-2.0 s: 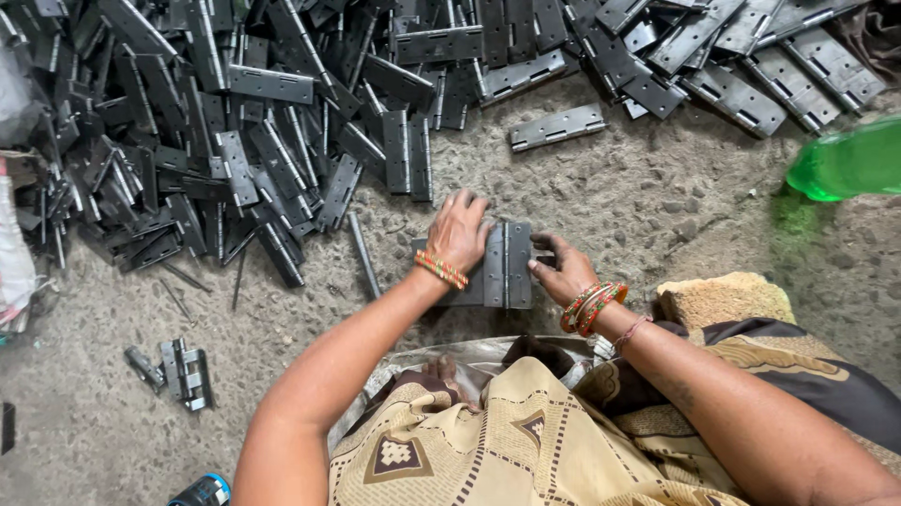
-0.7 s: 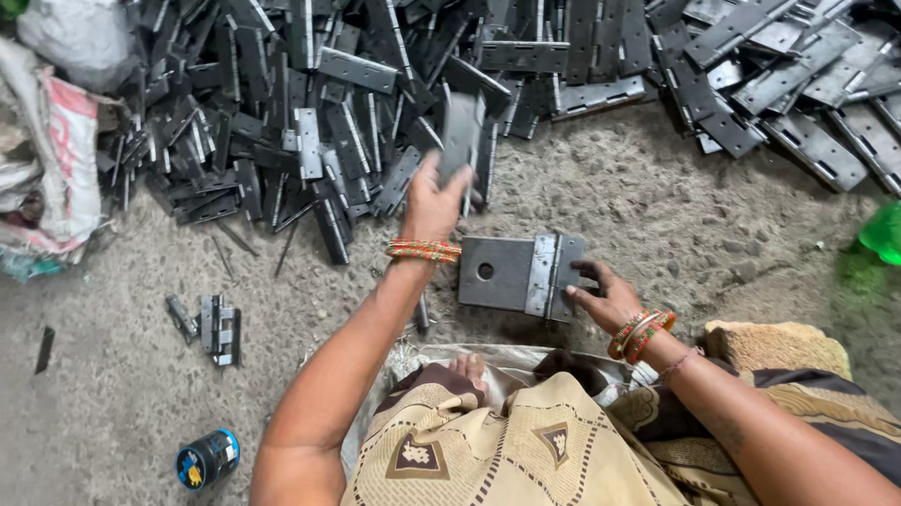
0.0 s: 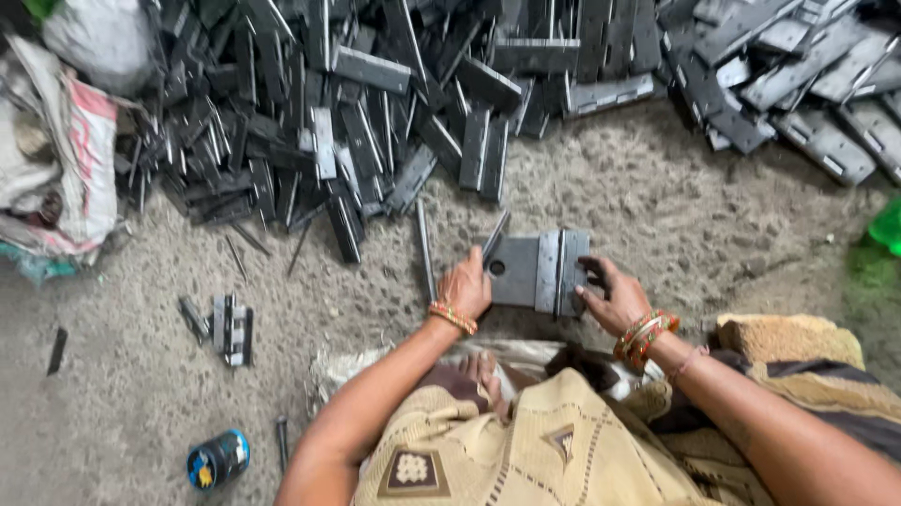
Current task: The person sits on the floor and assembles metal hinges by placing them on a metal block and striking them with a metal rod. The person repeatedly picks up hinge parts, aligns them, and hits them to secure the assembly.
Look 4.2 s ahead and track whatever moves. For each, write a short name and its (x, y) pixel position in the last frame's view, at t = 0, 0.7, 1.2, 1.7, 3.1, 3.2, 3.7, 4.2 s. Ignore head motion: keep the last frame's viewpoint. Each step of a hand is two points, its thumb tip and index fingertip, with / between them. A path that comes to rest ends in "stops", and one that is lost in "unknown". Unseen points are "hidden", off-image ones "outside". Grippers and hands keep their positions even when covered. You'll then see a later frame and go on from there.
steel butt hinge: (494, 239) (586, 269) (584, 267) (529, 234) (484, 255) (490, 259) (551, 287) (686, 249)
left hand: (484, 273)/(474, 261) (563, 292)/(565, 280) (559, 295)/(557, 275) (526, 254)/(527, 250) (482, 287)/(467, 277) (490, 287)/(476, 280) (543, 338)/(529, 312) (496, 331)/(485, 318)
right hand: (578, 289)/(584, 258) (576, 276)/(574, 253) (574, 277)/(573, 254) (581, 267)/(575, 268) (586, 266)/(586, 254) (580, 269)/(582, 255) (559, 274)/(562, 268) (668, 243)/(696, 228)

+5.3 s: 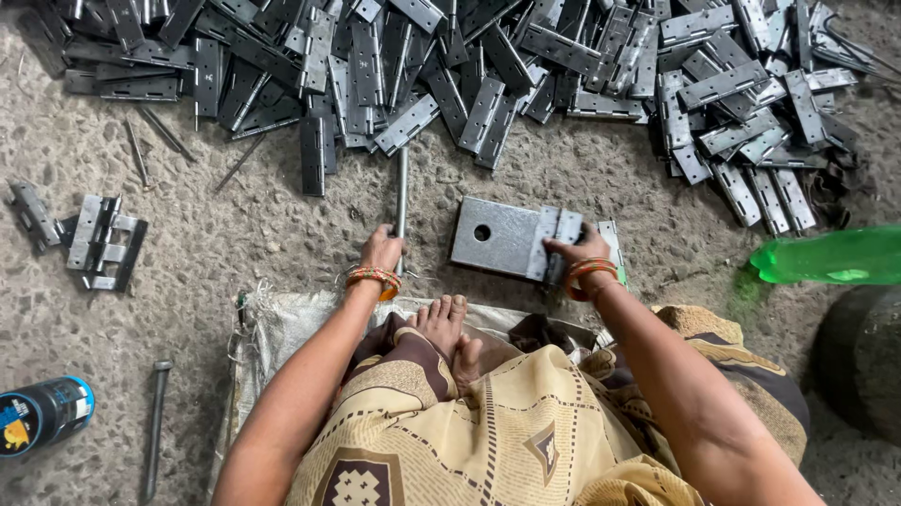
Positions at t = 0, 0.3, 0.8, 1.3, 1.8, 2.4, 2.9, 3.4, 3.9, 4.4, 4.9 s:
steel butt hinge: (555, 245) (577, 221) (537, 196) (521, 193) (523, 191) (522, 196) (522, 199) (572, 206) (613, 178) stops
steel butt hinge: (611, 247) (611, 247) (611, 247) (611, 247) (611, 247) (611, 247) (611, 247) (611, 247) (611, 247) (618, 219) (601, 235)
metal striking rod: (401, 208) (389, 196) (451, 102) (539, 184) outside (503, 141) (500, 184) (419, 212) (421, 211) (419, 213) (426, 220)
left hand: (399, 241)/(396, 234) (393, 223)/(386, 233) (420, 162)/(422, 175) (480, 220)/(474, 218) (339, 98)/(357, 74) (472, 191)/(464, 205) (472, 221)/(458, 227) (404, 242)/(391, 249) (407, 245)/(392, 250) (409, 249)/(392, 253) (414, 255)/(399, 256)
right hand: (547, 240)/(577, 223) (576, 218)/(590, 212) (518, 204)/(523, 185) (506, 200)/(504, 182) (512, 201)/(510, 183) (514, 206)/(515, 187) (516, 205)/(514, 185) (578, 187)/(585, 197) (645, 185)/(654, 191) (603, 234)/(637, 225) (598, 239)/(611, 224)

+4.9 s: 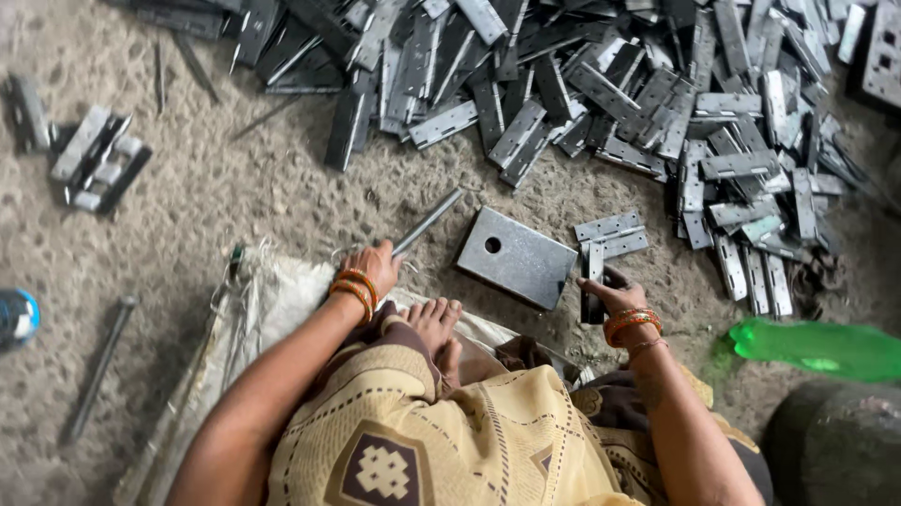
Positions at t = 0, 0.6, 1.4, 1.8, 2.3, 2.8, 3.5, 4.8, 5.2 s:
steel butt hinge: (593, 280) (515, 202) (511, 220) (500, 222) (503, 223) (511, 216) (509, 243) (560, 249) (575, 256)
metal striking rod: (425, 225) (422, 220) (506, 124) (492, 210) (442, 221) (442, 224) (473, 188) (507, 220) (481, 254)
left hand: (401, 257)/(385, 255) (400, 255)/(384, 254) (466, 178)/(453, 191) (474, 226)/(466, 230) (428, 252)/(413, 258) (426, 255)/(410, 262) (449, 234)/(442, 240) (474, 257)/(465, 253) (460, 277)/(444, 282)
right hand: (582, 283)/(595, 271) (527, 227)/(531, 194) (533, 232)/(535, 216) (532, 232)/(530, 222) (520, 246)/(532, 221) (537, 231)/(540, 216) (530, 261)/(533, 252) (567, 272)/(580, 266) (582, 276)/(590, 270)

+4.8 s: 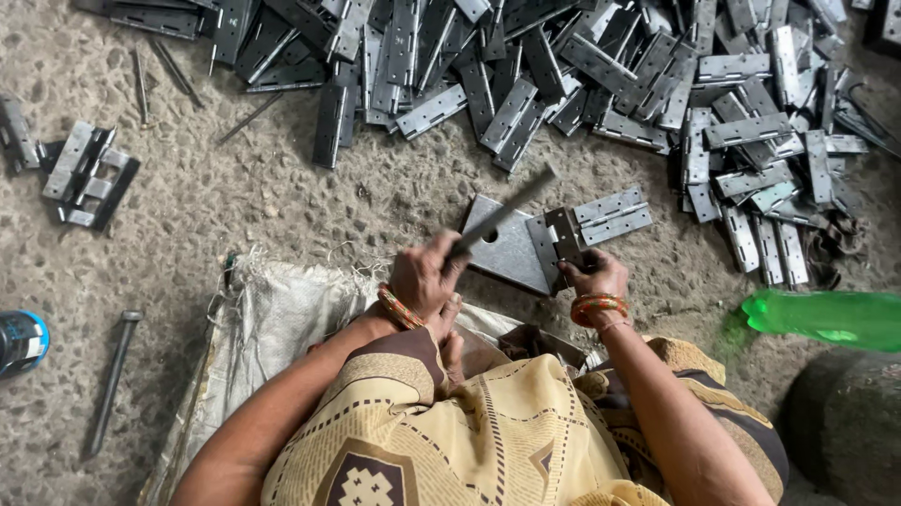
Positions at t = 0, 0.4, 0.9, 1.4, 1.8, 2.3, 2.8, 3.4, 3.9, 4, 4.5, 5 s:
steel butt hinge: (555, 245) (572, 254) (567, 239) (554, 219) (584, 215) (581, 221) (585, 217) (660, 268) (647, 244) (652, 230) (726, 199) (726, 199)
metal striking rod: (500, 215) (476, 250) (438, 229) (438, 218) outside (547, 201) (538, 212) (405, 187) hidden hidden hidden hidden
dark steel butt hinge: (508, 115) (508, 115) (508, 115) (508, 115) (508, 115) (508, 115) (508, 115) (508, 115) (508, 115) (508, 115) (488, 115) outside
left hand: (466, 254)/(457, 250) (454, 273)/(438, 278) (422, 257)/(406, 257) (425, 239)/(411, 240) (450, 80)/(464, 59) (486, 227)/(481, 225) (487, 239)/(476, 230) (367, 213)/(356, 209) (435, 165)/(420, 149) (459, 147)/(445, 128) (465, 150)/(451, 127) (528, 62)/(525, 53)
right hand: (565, 266)/(578, 260) (580, 270)/(589, 263) (574, 219)/(576, 206) (540, 219)/(552, 202) (518, 216)/(526, 197) (511, 227)/(516, 204) (523, 222)/(531, 205) (628, 256)/(629, 259) (603, 253)/(604, 250) (611, 250)/(620, 240) (607, 242)/(609, 227) (548, 253)/(540, 243)

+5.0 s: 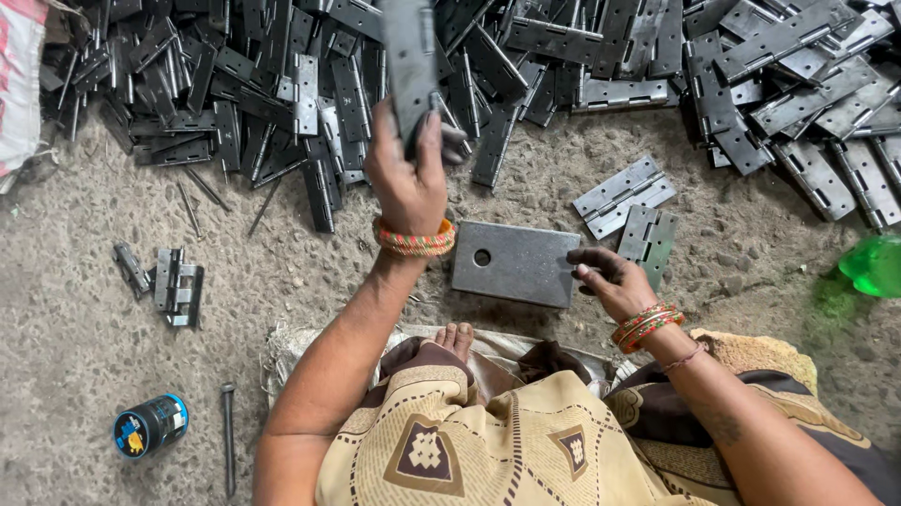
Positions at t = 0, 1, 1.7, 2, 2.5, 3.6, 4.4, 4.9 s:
dark steel butt hinge: (411, 67) (559, 277) (599, 255) (621, 241) (604, 225) stops
dark steel butt hinge: (494, 143) (494, 143) (494, 143) (494, 143) (489, 134) (496, 241) (578, 257) (641, 237)
left hand: (430, 131)/(429, 119) (535, 285)/(531, 281) (526, 263)/(525, 266) (488, 196)/(478, 192) (490, 174)/(467, 146) (488, 266)/(480, 257) (543, 278)/(544, 274) (451, 141)/(430, 140)
right hand: (579, 269)/(570, 258) (559, 279)/(557, 263) (620, 258)/(631, 213) (652, 249)/(664, 195) (642, 245)/(659, 205) (546, 304)/(536, 283) (586, 253)/(609, 217) (654, 240)/(669, 202)

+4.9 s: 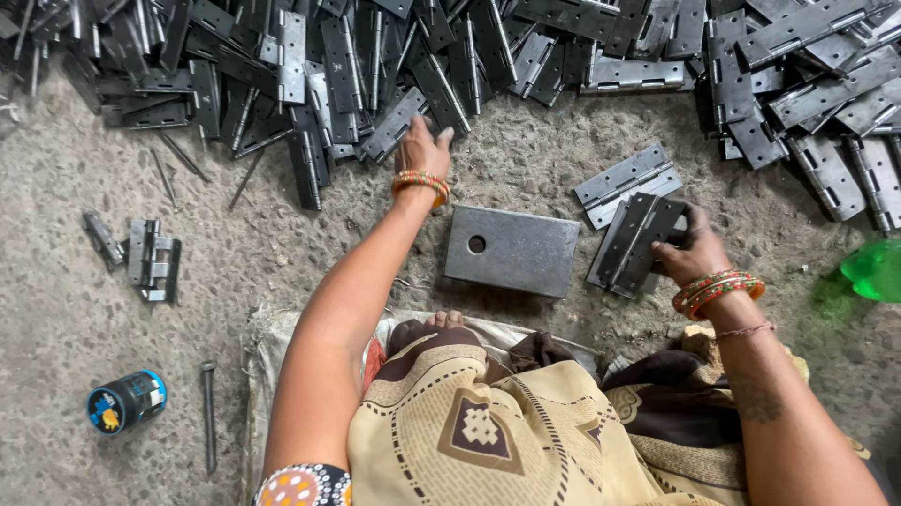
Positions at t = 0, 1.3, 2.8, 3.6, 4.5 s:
metal striking rod: (383, 258) (383, 258) (383, 258) (412, 244) (335, 135)
dark steel butt hinge: (441, 97) (407, 114) (502, 286) (575, 233) (542, 246)
left hand: (451, 131)/(429, 129) (427, 166)/(399, 134) (482, 258)/(481, 217) (411, 265)/(395, 247) (349, 199)/(362, 205)
right hand: (655, 245)/(672, 207) (573, 260)/(562, 235) (613, 254)/(571, 272) (599, 214)/(607, 205) (534, 217)/(536, 191)

